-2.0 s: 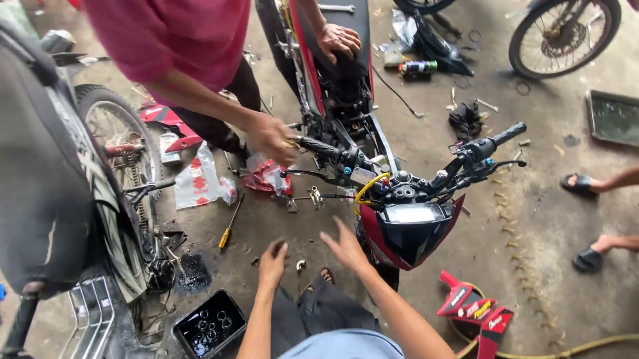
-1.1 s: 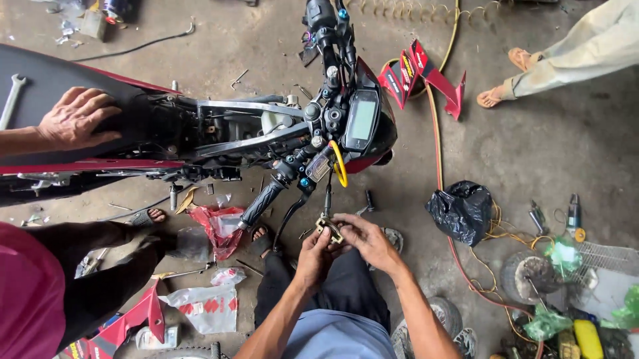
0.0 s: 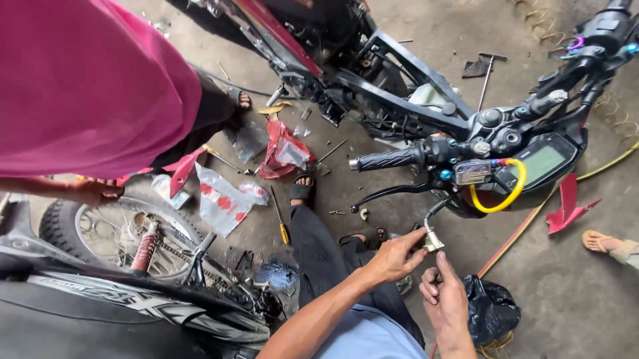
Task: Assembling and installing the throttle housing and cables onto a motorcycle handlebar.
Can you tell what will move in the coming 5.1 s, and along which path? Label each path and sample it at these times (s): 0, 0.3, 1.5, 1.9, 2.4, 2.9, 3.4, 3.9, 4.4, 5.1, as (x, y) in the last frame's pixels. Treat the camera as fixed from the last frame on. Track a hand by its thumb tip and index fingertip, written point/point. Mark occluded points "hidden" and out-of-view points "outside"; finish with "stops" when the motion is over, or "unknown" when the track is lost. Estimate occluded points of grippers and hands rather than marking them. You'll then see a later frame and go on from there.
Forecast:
brass-coloured throttle housing with cable: (432, 241) (431, 239) hidden hidden hidden (399, 206) (389, 212) (440, 239) (426, 238) (430, 235)
long thin metal rod: (332, 151) (332, 151) (332, 151) (330, 159) (324, 178) (308, 233) (329, 260) (404, 279) (447, 322) (451, 319)
left hand: (425, 252)/(432, 228) (423, 250)/(426, 228) (322, 147)/(314, 142) (343, 151)/(342, 147) (478, 278)/(480, 271) (326, 228)/(332, 219) (356, 242)/(357, 230) (415, 256)/(413, 240) (450, 301)/(445, 292) (449, 278)/(448, 271)
right hand: (441, 254)/(429, 253) (439, 251)/(429, 247) (347, 209)/(341, 209) (369, 215)/(366, 214) (521, 262)/(515, 258) (403, 212)/(398, 220) (387, 224)/(387, 213) (448, 246)/(430, 226) (432, 213)/(406, 229) (428, 207)/(415, 226)

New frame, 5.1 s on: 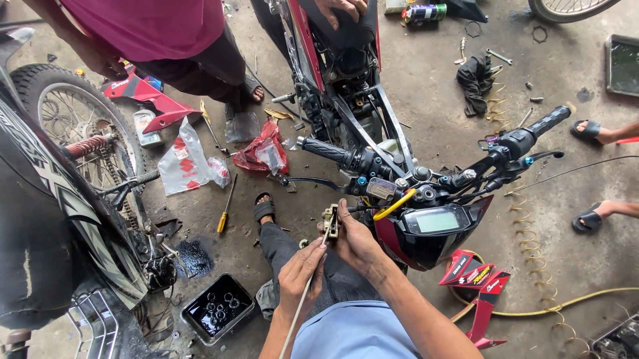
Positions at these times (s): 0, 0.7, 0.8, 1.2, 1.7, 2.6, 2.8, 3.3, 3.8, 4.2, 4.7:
brass-coloured throttle housing with cable: (330, 221) (333, 209) (334, 207) (332, 207) (335, 198) (341, 208) (346, 215) (347, 222) (368, 238) (367, 246) (371, 244)
long thin metal rod: (306, 289) (303, 274) (300, 270) (290, 258) (288, 259) (323, 225) (326, 225) (327, 227) (351, 231) (354, 221) (360, 218)
left hand: (324, 257)/(326, 246) (323, 244)/(324, 232) (321, 240)/(324, 230) (310, 234)/(314, 225) (310, 237)/(313, 227) (348, 225)/(340, 190) (356, 234)/(346, 195) (357, 238)/(345, 201) (373, 245)/(366, 212) (369, 249)/(369, 218) (370, 251)/(374, 218)
right hand: (341, 201)/(324, 215) (332, 215)/(345, 198) (337, 206)/(340, 194) (333, 201)/(336, 193) (339, 199)/(341, 181) (346, 205)/(347, 192) (353, 207)/(349, 197) (356, 220)/(358, 207) (388, 235)/(390, 230) (378, 258)/(388, 253) (376, 253)/(383, 237)

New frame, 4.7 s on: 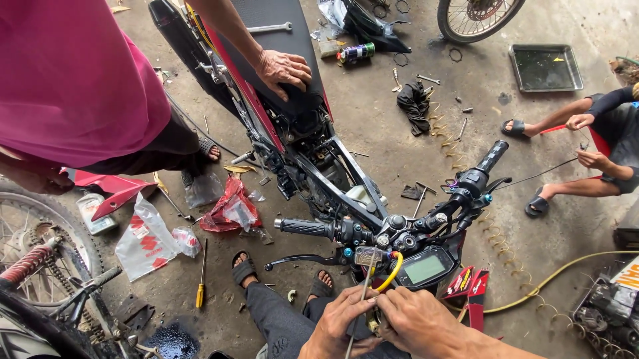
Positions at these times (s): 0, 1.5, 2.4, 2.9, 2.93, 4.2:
brass-coloured throttle housing with cable: (374, 321) (347, 293) (345, 283) (332, 275) (331, 275) hidden
long thin metal rod: (360, 304) (328, 294) (321, 291) (308, 283) (305, 283) hidden
left hand: (379, 339)/(374, 299) (352, 305)/(355, 269) (346, 306)/(349, 268) (328, 300)/(333, 264) (325, 300)/(332, 264) (281, 226)/(282, 224)
right hand: (379, 323)/(383, 304) (363, 308)/(363, 274) (356, 286)/(362, 292) (339, 277)/(346, 265) (339, 276)/(345, 265) (293, 261)/(294, 259)

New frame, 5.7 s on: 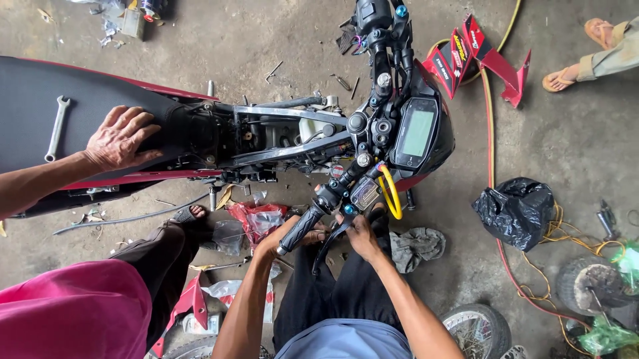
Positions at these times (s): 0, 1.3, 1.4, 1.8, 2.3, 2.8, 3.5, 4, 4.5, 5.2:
black patterned throttle grip: (301, 228) (301, 228) (301, 228) (301, 228) (301, 228) (301, 228) (308, 223) (306, 226) (302, 233) (289, 236)
left hand: (328, 236)/(328, 237) (318, 226)/(320, 230) (314, 225)/(319, 229) (319, 239)/(319, 240) (325, 235)/(320, 231) (329, 235)/(325, 232) (322, 235)/(319, 244) (320, 237)/(318, 245) (316, 214)/(320, 222) (305, 237)/(295, 221)
right hand: (344, 221)/(340, 226) (321, 249)/(318, 236) (323, 248)/(317, 234) (325, 243)/(318, 236) (331, 232)/(322, 226) (332, 231)/(326, 226) (328, 233)/(321, 228) (323, 237)/(320, 234) stops

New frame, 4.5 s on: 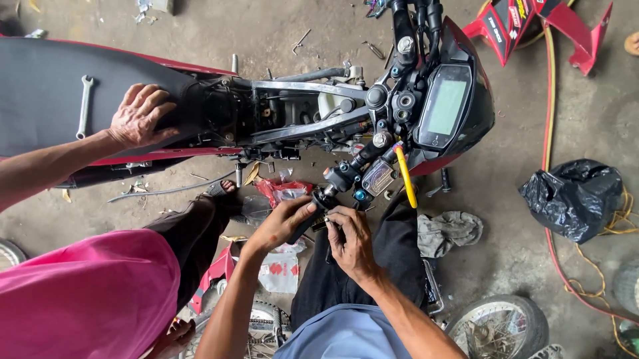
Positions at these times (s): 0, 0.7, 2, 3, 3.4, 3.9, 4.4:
brass-coloured throttle housing with cable: (327, 219) (322, 223) hidden hidden hidden (319, 209) (316, 204)
black patterned throttle grip: (304, 221) (292, 224) (295, 227) (298, 225) (298, 224) (294, 223) (292, 231)
left hand: (319, 203)/(325, 210) (309, 225)/(301, 207) (306, 231)/(300, 206) (310, 226)/(299, 202) (313, 225)/(302, 200) (313, 227)/(303, 189) (305, 216)/(316, 193)
right hand: (328, 222)/(328, 219) (328, 223)/(327, 221) (325, 222)/(322, 211) (330, 230)/(324, 210) (333, 224)/(330, 205) stops

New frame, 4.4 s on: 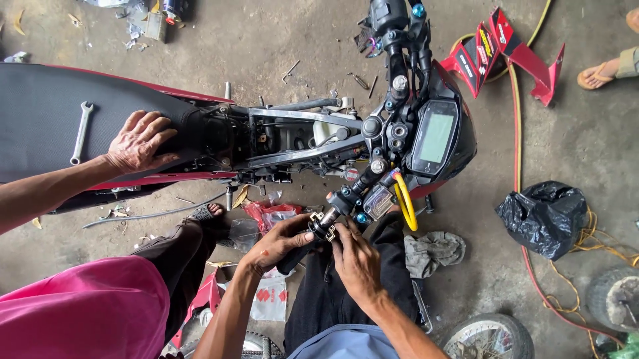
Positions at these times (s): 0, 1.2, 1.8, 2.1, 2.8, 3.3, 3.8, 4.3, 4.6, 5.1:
brass-coloured throttle housing with cable: (321, 225) (329, 213) (320, 212) (327, 221) (329, 220) (336, 219) (330, 220) (332, 218) stops
black patterned throttle grip: (298, 252) (305, 241) (305, 241) (306, 247) (302, 246) (305, 247) (311, 243) (310, 239) (312, 243) (314, 238)
left hand: (313, 237)/(321, 215) (325, 222)/(332, 201) (325, 228)/(322, 199) (327, 236)/(326, 201) (333, 239)/(331, 200) (330, 241)/(320, 200) (316, 248)/(312, 237) (327, 251)/(317, 233) (341, 257)/(335, 239) (327, 240)/(319, 228)
right hand: (335, 242)/(337, 224) (395, 211)/(385, 213) (399, 213)/(385, 205) (367, 217)/(351, 208) (344, 218)/(344, 204) (347, 222)/(346, 207) (341, 225)/(341, 198) (347, 213)/(342, 202) (348, 214)/(341, 206) (347, 217)/(344, 211)

